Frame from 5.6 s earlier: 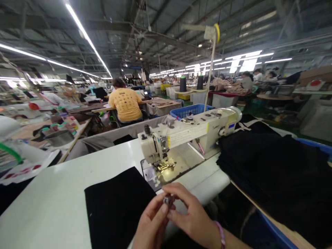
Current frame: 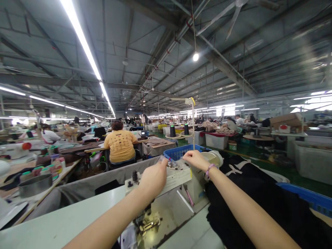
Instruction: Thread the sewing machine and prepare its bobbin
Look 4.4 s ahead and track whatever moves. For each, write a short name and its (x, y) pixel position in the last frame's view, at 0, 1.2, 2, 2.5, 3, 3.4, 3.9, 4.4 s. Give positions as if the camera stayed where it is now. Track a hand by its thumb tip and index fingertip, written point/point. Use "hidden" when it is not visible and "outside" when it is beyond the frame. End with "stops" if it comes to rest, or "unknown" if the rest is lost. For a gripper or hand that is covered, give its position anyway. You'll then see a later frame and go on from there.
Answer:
left hand: (163, 169)/(165, 169) (164, 169)/(166, 168) (166, 167)/(168, 168) (168, 166)/(167, 166) (166, 165)/(167, 166) (168, 164)/(169, 165) stops
right hand: (182, 158)/(184, 161) (173, 161)/(176, 159) (174, 161)/(177, 161) (174, 161)/(178, 159) (175, 160)/(178, 160) (175, 161)/(177, 161) (175, 162)/(175, 164) (174, 160)/(177, 158)

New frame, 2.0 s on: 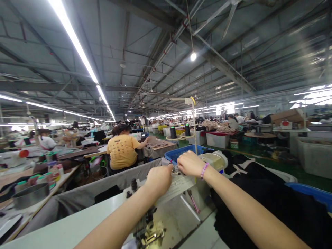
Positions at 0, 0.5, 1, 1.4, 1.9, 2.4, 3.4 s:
left hand: (166, 172)/(168, 172) (168, 170)/(168, 170) (166, 169)/(168, 169) (168, 168)/(169, 168) (168, 168)/(169, 168) (166, 166)/(167, 168) (171, 167)/(168, 167)

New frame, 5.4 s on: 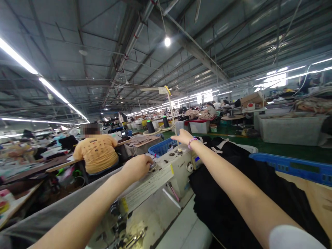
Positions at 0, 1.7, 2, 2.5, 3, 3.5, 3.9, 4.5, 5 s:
thread snips: (174, 193) (164, 170) (156, 170) (157, 170) (174, 192) (177, 199) stops
left hand: (146, 164)/(152, 165) (147, 168)/(147, 169) (145, 169)/(146, 170) (145, 169)/(146, 172) outside outside outside outside outside
right hand: (171, 135)/(174, 136) (164, 172)/(159, 171) (156, 173)/(153, 169) (159, 170)/(157, 170) (176, 196)/(175, 196) outside outside outside outside

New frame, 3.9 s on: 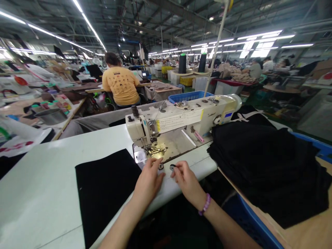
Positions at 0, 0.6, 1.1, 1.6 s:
metal bobbin case: (161, 167) (166, 173) (167, 180) (163, 175)
bobbin wound with black thread: (173, 167) (168, 170) (166, 176) (165, 175)
left hand: (164, 172)/(165, 161) (169, 178)/(167, 168) (171, 184)/(170, 171) (166, 176)/(166, 169)
right hand: (175, 170)/(174, 170) (173, 173)/(169, 169) (172, 181)/(167, 177) (173, 178)/(169, 179)

